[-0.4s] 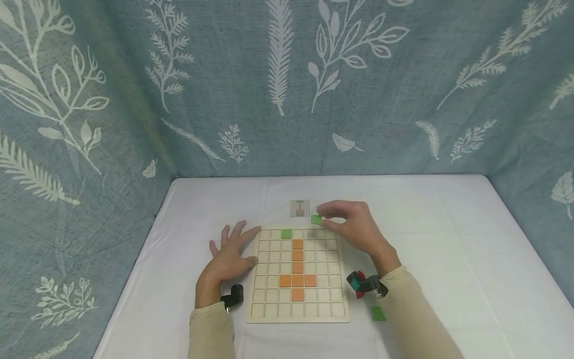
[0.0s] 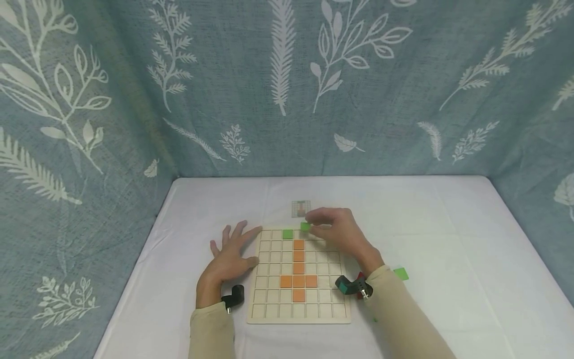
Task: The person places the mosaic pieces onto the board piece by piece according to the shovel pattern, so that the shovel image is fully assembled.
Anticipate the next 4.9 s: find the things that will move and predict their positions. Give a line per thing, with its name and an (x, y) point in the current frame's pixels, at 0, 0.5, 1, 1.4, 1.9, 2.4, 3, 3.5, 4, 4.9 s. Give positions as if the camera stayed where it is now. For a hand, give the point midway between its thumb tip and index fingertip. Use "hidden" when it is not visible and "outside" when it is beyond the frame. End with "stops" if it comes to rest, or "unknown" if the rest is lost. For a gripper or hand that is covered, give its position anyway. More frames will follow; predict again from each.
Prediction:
right hand: (296, 223) (289, 228) (288, 230) (289, 229) (296, 226) (331, 223) (355, 223) (344, 222) stops

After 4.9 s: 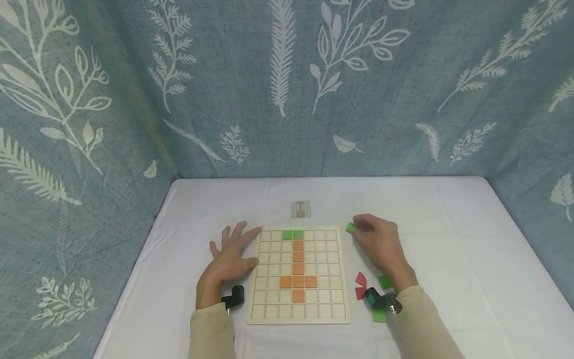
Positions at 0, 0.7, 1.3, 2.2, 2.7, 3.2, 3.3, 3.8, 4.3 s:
green square tile: (352, 228) (360, 228) (338, 224) (313, 232) (308, 235) stops
right hand: (340, 224) (349, 224) (329, 221) (302, 229) (299, 230) (303, 230) (307, 232) (361, 250) (393, 263)

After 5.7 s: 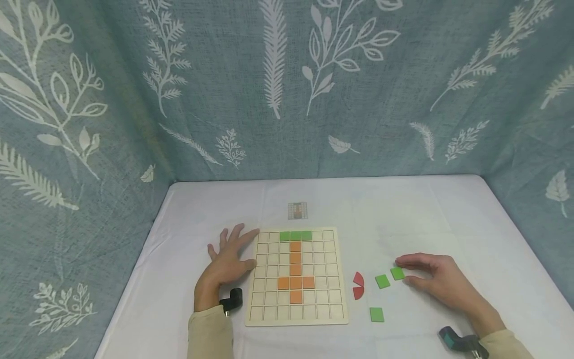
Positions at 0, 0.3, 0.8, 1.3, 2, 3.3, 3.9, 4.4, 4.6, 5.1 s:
green square tile: (397, 273) (396, 272) (394, 271) (375, 274) (330, 281) (309, 296) stops
right hand: (384, 269) (384, 268) (382, 266) (366, 268) (323, 276) (300, 291) (298, 291) (309, 284) (325, 273) (359, 269)

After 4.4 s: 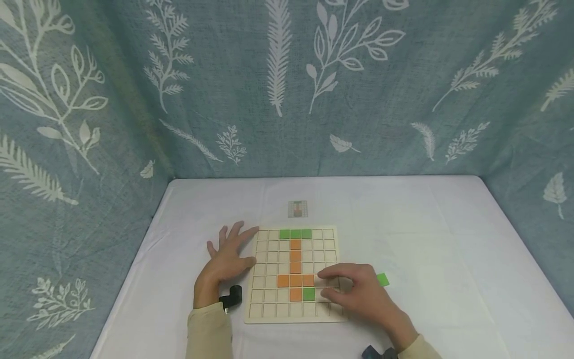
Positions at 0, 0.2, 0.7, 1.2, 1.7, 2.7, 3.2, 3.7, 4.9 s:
green square tile: (383, 279) (383, 279) (383, 279) (383, 279) (382, 281) (374, 278) (339, 281) (304, 289) (283, 296)
right hand: (309, 283) (325, 272) (359, 268) (367, 275) (369, 276) (363, 274) (331, 277) (296, 284) (271, 293)

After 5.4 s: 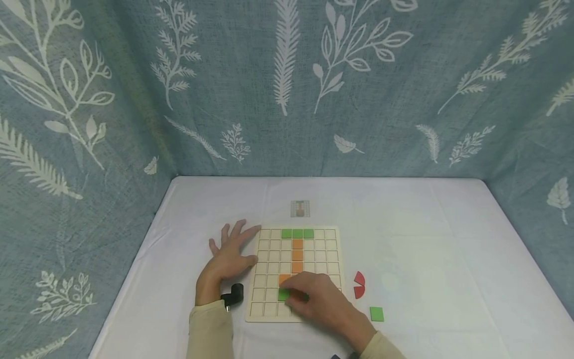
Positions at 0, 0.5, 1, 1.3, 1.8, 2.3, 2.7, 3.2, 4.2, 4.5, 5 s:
green square tile: (377, 314) (377, 314) (377, 314) (377, 314) (377, 314) (377, 311) (376, 311) (369, 312) (306, 304) (299, 306) (297, 307)
right hand: (273, 291) (272, 290) (298, 290) (332, 297) (367, 306) (366, 308) (367, 306) (360, 306) (298, 298) (291, 300) (288, 302)

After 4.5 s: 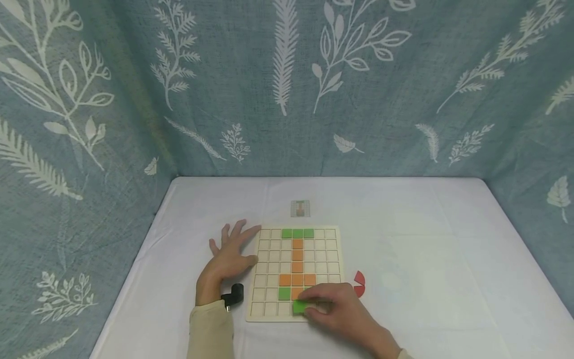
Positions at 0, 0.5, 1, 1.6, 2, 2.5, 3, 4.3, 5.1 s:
red quarter-circle tile: (360, 291) (360, 291) (360, 291) (359, 291) (358, 292) (359, 296) (360, 298) (356, 299) (317, 300)
right hand: (291, 302) (287, 304) (286, 302) (312, 287) (346, 279) (353, 294) (356, 298) (345, 295) (308, 296)

